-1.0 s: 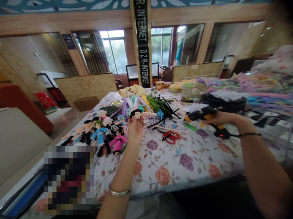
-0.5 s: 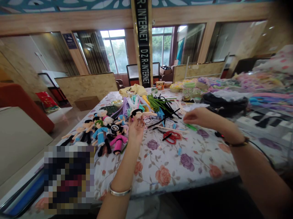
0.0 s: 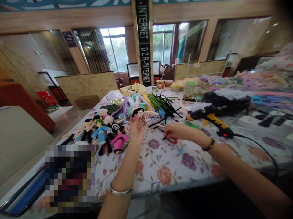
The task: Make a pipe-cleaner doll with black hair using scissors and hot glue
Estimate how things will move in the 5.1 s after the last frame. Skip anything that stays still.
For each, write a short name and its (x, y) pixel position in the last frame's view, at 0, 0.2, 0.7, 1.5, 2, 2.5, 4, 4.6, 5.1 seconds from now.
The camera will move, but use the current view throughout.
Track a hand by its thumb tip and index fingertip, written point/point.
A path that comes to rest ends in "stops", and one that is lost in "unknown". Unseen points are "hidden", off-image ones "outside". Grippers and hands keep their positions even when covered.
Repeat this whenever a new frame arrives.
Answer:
peach pipe-cleaner doll with black hair: (142, 113) (142, 113) (155, 116) (155, 116) (146, 115) (146, 115) (142, 117) stops
short black pipe cleaner: (166, 137) (166, 137) (171, 117) (174, 117) (161, 121) (158, 124) (155, 126) stops
left hand: (136, 116)/(135, 115) (136, 115)/(135, 115) (152, 119)/(145, 112) (150, 116)/(148, 116) (141, 114)/(140, 117) (141, 114)/(141, 117) (133, 114)/(137, 118) stops
right hand: (168, 136)/(166, 138) (168, 136)/(167, 138) (170, 115)/(172, 116) (171, 114)/(174, 115) (163, 123)/(160, 119) (160, 123)/(162, 120) (161, 122)/(162, 121) (157, 128)/(158, 132) (165, 128)/(163, 129)

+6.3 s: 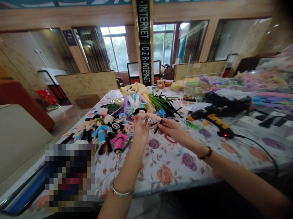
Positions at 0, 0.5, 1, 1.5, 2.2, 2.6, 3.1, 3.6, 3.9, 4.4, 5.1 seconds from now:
peach pipe-cleaner doll with black hair: (145, 114) (151, 116) (162, 117) (163, 117) (163, 117) (161, 116) (161, 116) (161, 117) (161, 118) (163, 123) (165, 124)
short black pipe cleaner: (158, 127) (167, 117) (163, 119) (163, 118) (164, 119) (162, 116) (162, 117) (161, 118) stops
left hand: (138, 113)/(140, 115) (145, 113)/(146, 115) (161, 119)/(157, 110) (162, 119)/(158, 110) (163, 119)/(159, 112) (159, 117)/(155, 110) (160, 117)/(157, 110) (160, 118)/(156, 110) (158, 117)/(155, 110) (155, 116)/(156, 112) (154, 116)/(159, 114)
right hand: (158, 125)/(158, 126) (168, 114)/(165, 113) (169, 114)/(168, 115) (167, 115)/(168, 115) (172, 113)/(169, 114) (170, 114)/(167, 116) (170, 115)/(166, 116) (168, 117)/(165, 119) (166, 119)/(165, 120) (165, 121)/(165, 119) (167, 123)/(165, 118)

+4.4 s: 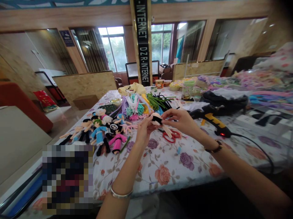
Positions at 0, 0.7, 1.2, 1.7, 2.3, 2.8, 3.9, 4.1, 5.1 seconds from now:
peach pipe-cleaner doll with black hair: (160, 123) (162, 124) (163, 127) (163, 127) (162, 125) (163, 125) (158, 117) stops
short black pipe cleaner: (157, 119) (158, 120) (158, 121) (158, 121) (160, 121) (161, 122) (160, 119) (161, 119) (163, 120)
left hand: (152, 116)/(154, 112) (152, 116)/(156, 114) (153, 120)/(157, 122) (153, 121)/(156, 122) (155, 120)/(158, 119) (157, 121)/(158, 120) (160, 119)/(152, 116) (160, 119)/(152, 116) (161, 121)/(154, 117)
right hand: (162, 122)/(162, 119) (164, 123)/(162, 119) (164, 124)/(159, 122) (165, 124)/(158, 121) (166, 123)/(164, 122) (167, 124)/(164, 120) (166, 117)/(163, 119) (167, 117)/(164, 118) (172, 115)/(167, 118)

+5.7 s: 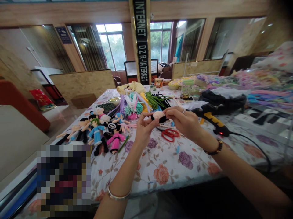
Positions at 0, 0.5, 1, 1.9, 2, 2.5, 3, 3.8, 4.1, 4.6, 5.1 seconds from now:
peach pipe-cleaner doll with black hair: (159, 116) (158, 115) (159, 116) (158, 117) (158, 117) (156, 117) (158, 120) (161, 126) (161, 127) (158, 120) (158, 115)
short black pipe cleaner: (162, 119) (161, 119) (161, 120) (153, 118) (153, 118) (157, 117) (157, 117) (157, 118) (157, 119) (156, 117) (158, 115)
left hand: (159, 120)/(152, 116) (159, 119)/(152, 115) (159, 120)/(153, 115) (160, 121)/(154, 115) (161, 121)/(154, 115) (151, 114)/(154, 114) (151, 114)/(156, 116) (152, 116)/(160, 120) (152, 116)/(159, 118) (151, 114)/(157, 116) (154, 115)/(154, 112)
right hand: (171, 114)/(165, 117) (169, 115)/(165, 117) (166, 117)/(165, 118) (163, 119)/(164, 120) (162, 119)/(164, 120) (165, 116)/(163, 115) (164, 122)/(163, 117) (161, 123)/(162, 118) (160, 123)/(161, 120) (163, 119)/(162, 120) (167, 114)/(164, 116)

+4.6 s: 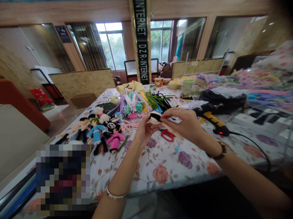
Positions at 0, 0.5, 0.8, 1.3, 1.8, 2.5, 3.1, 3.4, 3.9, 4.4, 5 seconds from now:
left hand: (150, 113)/(157, 116) (153, 114)/(153, 112) (157, 118)/(153, 112) (160, 121)/(153, 113) (162, 122)/(154, 113) (162, 123)/(154, 114) (162, 124)/(155, 114) (162, 124)/(155, 115) (163, 124)/(155, 115) (156, 116)/(153, 110) (152, 114)/(155, 116)
right hand: (163, 119)/(162, 120) (167, 113)/(164, 116) (168, 114)/(164, 117) (169, 113)/(165, 118) (171, 114)/(165, 118) (171, 114)/(166, 119) (171, 115)/(166, 119) (170, 115)/(166, 119) (170, 115)/(165, 118) (164, 115)/(163, 116) (160, 122)/(161, 119)

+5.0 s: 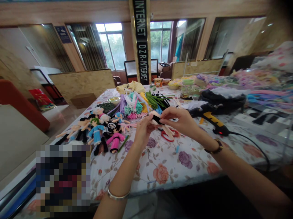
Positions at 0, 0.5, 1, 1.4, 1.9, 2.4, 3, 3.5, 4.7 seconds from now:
peach pipe-cleaner doll with black hair: (159, 122) (160, 122) (159, 121) (159, 121) (158, 121) (157, 121) (157, 122) (157, 121) (153, 118)
left hand: (152, 115)/(155, 116) (150, 113)/(155, 117) (150, 113)/(154, 116) (149, 113)/(154, 115) (149, 113)/(154, 114) (158, 118)/(158, 116) (157, 119)/(158, 115) (160, 121)/(155, 112) (158, 122)/(147, 108)
right hand: (160, 122)/(161, 119) (161, 123)/(160, 120) (161, 121)/(160, 118) (163, 121)/(160, 117) (160, 121)/(155, 112) (160, 121)/(156, 111) (160, 122)/(156, 112) (160, 121)/(154, 111) (161, 118)/(157, 120)

